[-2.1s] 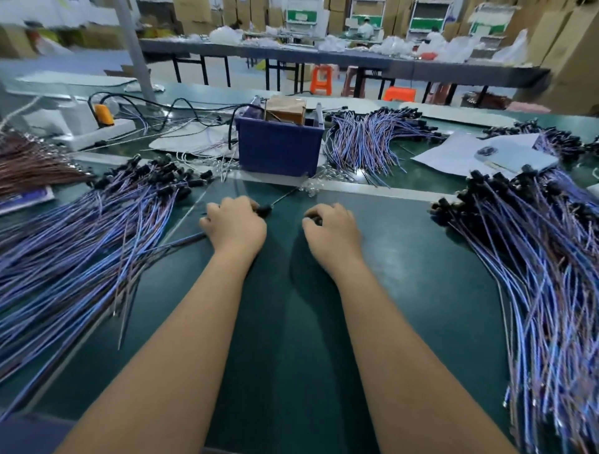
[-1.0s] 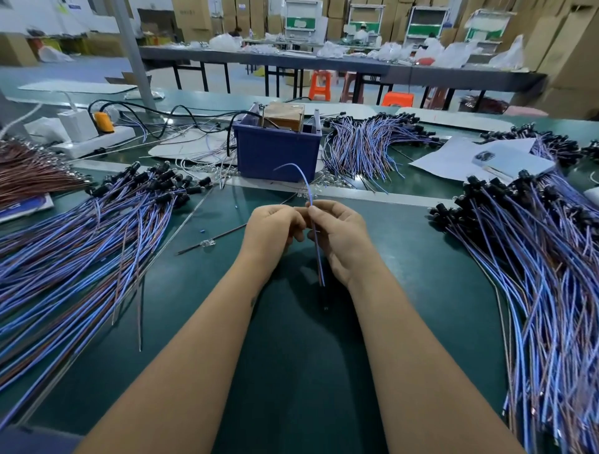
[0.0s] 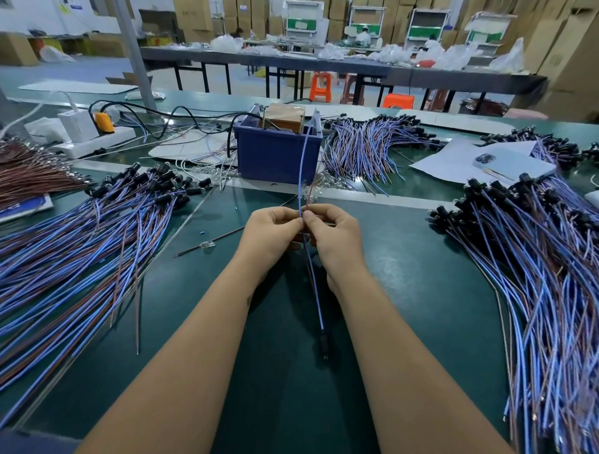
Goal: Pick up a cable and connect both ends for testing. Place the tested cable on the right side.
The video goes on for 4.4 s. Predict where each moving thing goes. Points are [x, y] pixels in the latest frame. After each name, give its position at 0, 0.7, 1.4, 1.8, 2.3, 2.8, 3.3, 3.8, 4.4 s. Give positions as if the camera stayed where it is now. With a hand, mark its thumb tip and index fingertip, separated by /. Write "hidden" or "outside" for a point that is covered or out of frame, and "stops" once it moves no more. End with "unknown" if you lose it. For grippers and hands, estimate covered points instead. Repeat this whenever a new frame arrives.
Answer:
blue and brown cable with black bulb socket: [305, 239] [271, 234] [273, 230] [272, 230] [285, 235] [284, 220] [406, 251] [553, 296] hidden
left hand: [303, 220]/[311, 219] [263, 212]/[266, 198] [266, 210]/[267, 198] [263, 211]/[265, 196] [286, 211]/[300, 207] [265, 194]/[267, 197] [399, 264]/[407, 263] [483, 307]/[512, 309] [201, 216]/[204, 194]
right hand: [303, 212]/[300, 210] [324, 212]/[314, 205] [323, 205]/[314, 199] [324, 205]/[316, 198] [295, 209]/[290, 197] [271, 221]/[271, 190] [428, 197]/[411, 212] [546, 243]/[562, 226] [271, 235]/[277, 219]

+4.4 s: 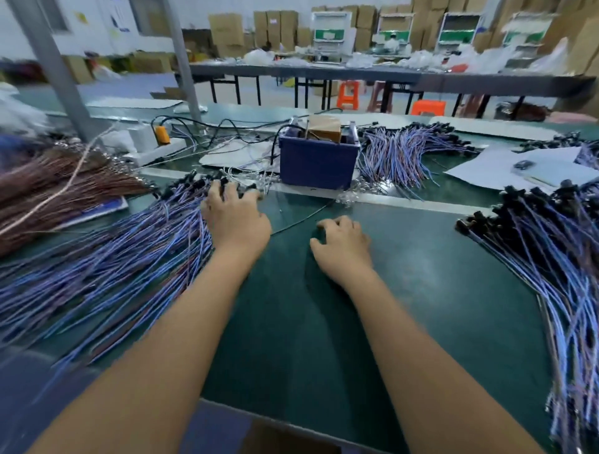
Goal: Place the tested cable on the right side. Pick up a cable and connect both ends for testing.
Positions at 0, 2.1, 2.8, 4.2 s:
blue and brown cable with black bulb socket: hidden [365, 240] [382, 225] [328, 229]
blue and brown cable with black bulb socket: hidden hidden [281, 187] [317, 211]
left hand: [253, 217]/[255, 198] [359, 210]/[365, 211] [223, 191]/[227, 202] [314, 199]/[324, 204]
right hand: [314, 235]/[318, 221] [360, 214]/[348, 213] [382, 205]/[370, 209] [327, 208]/[315, 218]

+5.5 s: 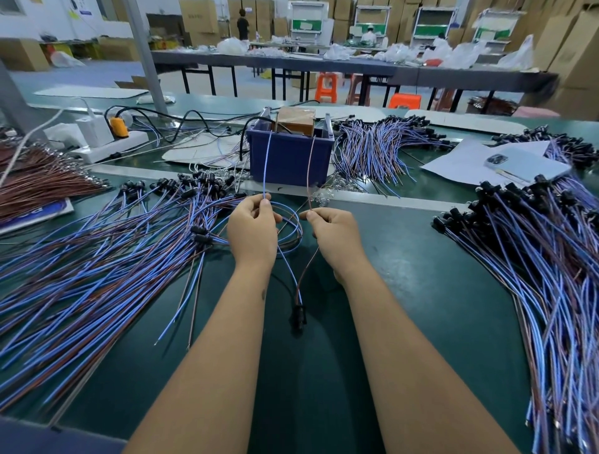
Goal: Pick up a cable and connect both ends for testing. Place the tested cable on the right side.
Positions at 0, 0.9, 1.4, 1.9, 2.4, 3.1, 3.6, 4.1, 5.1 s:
blue and brown cable with black bulb socket: [281, 245] [281, 246] [293, 242] [291, 198] [440, 238] hidden hidden hidden hidden
blue and brown cable with black bulb socket: [288, 210] [288, 210] [288, 210] [288, 210] [288, 210] [288, 210] [292, 219] [286, 216] [291, 228]
blue and brown cable with black bulb socket: [296, 234] [296, 234] [296, 234] [296, 234] [296, 234] [296, 234] [296, 234] [296, 250] [330, 272]
left hand: [262, 198]/[272, 198] [266, 200]/[274, 196] [292, 204]/[302, 202] [267, 190]/[268, 195] [434, 246]/[443, 240] [377, 239]/[394, 232] [286, 231]/[284, 229] [278, 200]/[286, 200] [244, 182]/[251, 177]
right hand: [311, 211]/[297, 216] [308, 211]/[294, 217] [292, 218]/[282, 224] [300, 201]/[293, 189] [451, 193]/[435, 201] [428, 221]/[432, 207] [318, 220]/[309, 216] [313, 207]/[305, 232] [390, 199]/[391, 192]

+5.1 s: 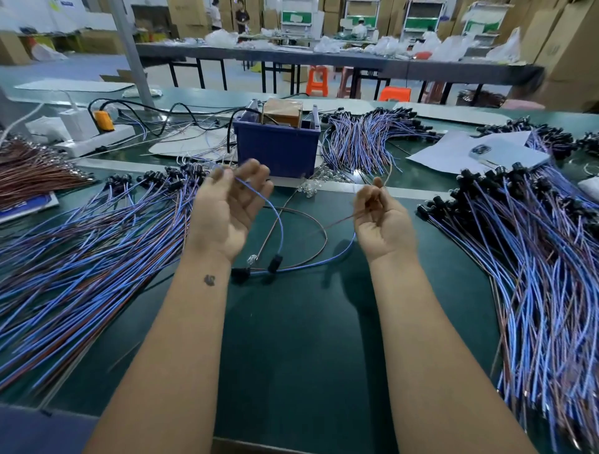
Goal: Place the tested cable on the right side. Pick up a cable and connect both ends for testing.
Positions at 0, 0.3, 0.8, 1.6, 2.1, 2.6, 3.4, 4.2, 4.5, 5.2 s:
blue and brown cable with black bulb socket: [279, 217] [284, 240] [278, 235] [275, 245] [265, 243] [256, 231] [253, 221] stops
left hand: [230, 172]/[237, 167] [274, 208]/[283, 195] [272, 182]/[286, 185] [273, 198]/[269, 172] [259, 204]/[268, 180] [253, 199]/[264, 182] [250, 192]/[259, 178] [252, 190]/[261, 176] [250, 189]/[259, 176] [248, 186]/[258, 173]
right hand: [374, 187]/[375, 180] [345, 198]/[338, 191] [317, 198]/[308, 192] [333, 196]/[322, 195] [331, 188]/[323, 185] [330, 185]/[322, 181] [326, 184]/[318, 183] stops

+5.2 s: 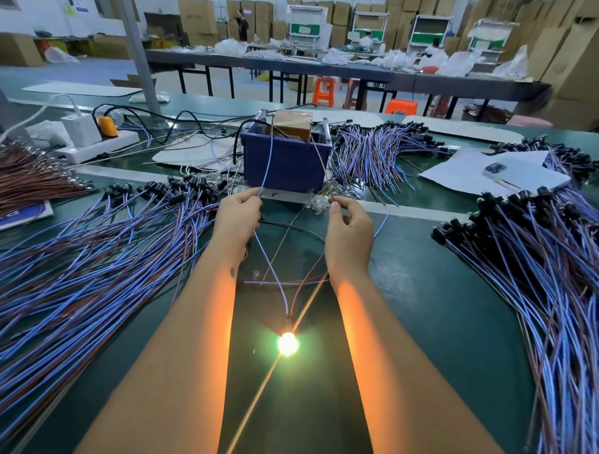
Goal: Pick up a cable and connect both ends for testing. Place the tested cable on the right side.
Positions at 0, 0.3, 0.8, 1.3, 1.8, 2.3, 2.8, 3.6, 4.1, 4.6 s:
blue and brown cable with black bulb socket: [256, 236] [289, 237] [296, 210] [436, 246] [554, 305] hidden hidden hidden hidden hidden
blue and brown cable with black bulb socket: [320, 281] [320, 281] [320, 281] [320, 281] [320, 281] [334, 294] [346, 316] [378, 336] [352, 296] [316, 271]
left hand: [254, 201]/[264, 188] [291, 193]/[304, 198] [269, 193]/[269, 193] [430, 256]/[443, 253] [400, 265]/[411, 247] [347, 270]/[353, 274] [326, 246]/[325, 235] [367, 289]/[362, 331] [341, 239]/[338, 234] [316, 233]/[317, 213]
right hand: [337, 203]/[328, 198] [305, 206]/[301, 205] [290, 213]/[292, 190] [499, 188]/[493, 187] [528, 250]/[570, 210] [361, 243]/[362, 231] [338, 244]/[332, 220] [352, 253]/[353, 218] [336, 216]/[349, 203] [314, 218]/[308, 221]

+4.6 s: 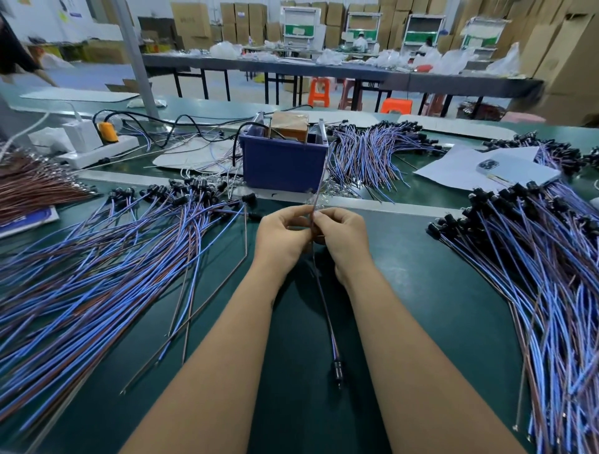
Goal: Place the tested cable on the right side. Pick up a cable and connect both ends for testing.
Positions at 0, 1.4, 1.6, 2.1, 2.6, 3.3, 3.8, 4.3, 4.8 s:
blue and brown cable with black bulb socket: [315, 267] [331, 253] [330, 252] [328, 252] [326, 252] [326, 250] [327, 250] [310, 250] [325, 208]
left hand: [315, 231]/[315, 211] [258, 202]/[263, 198] [257, 202]/[261, 198] [256, 200]/[259, 195] [255, 200]/[259, 195] [258, 203]/[259, 195] [260, 202]/[261, 196] [294, 199]/[300, 205] [288, 208]/[282, 207]
right hand: [313, 216]/[307, 219] [339, 210]/[329, 194] [336, 210]/[330, 194] [333, 210]/[325, 193] [331, 209]/[322, 192] [328, 207]/[322, 192] [331, 205]/[324, 193] [303, 208]/[294, 215] [347, 197]/[329, 195]

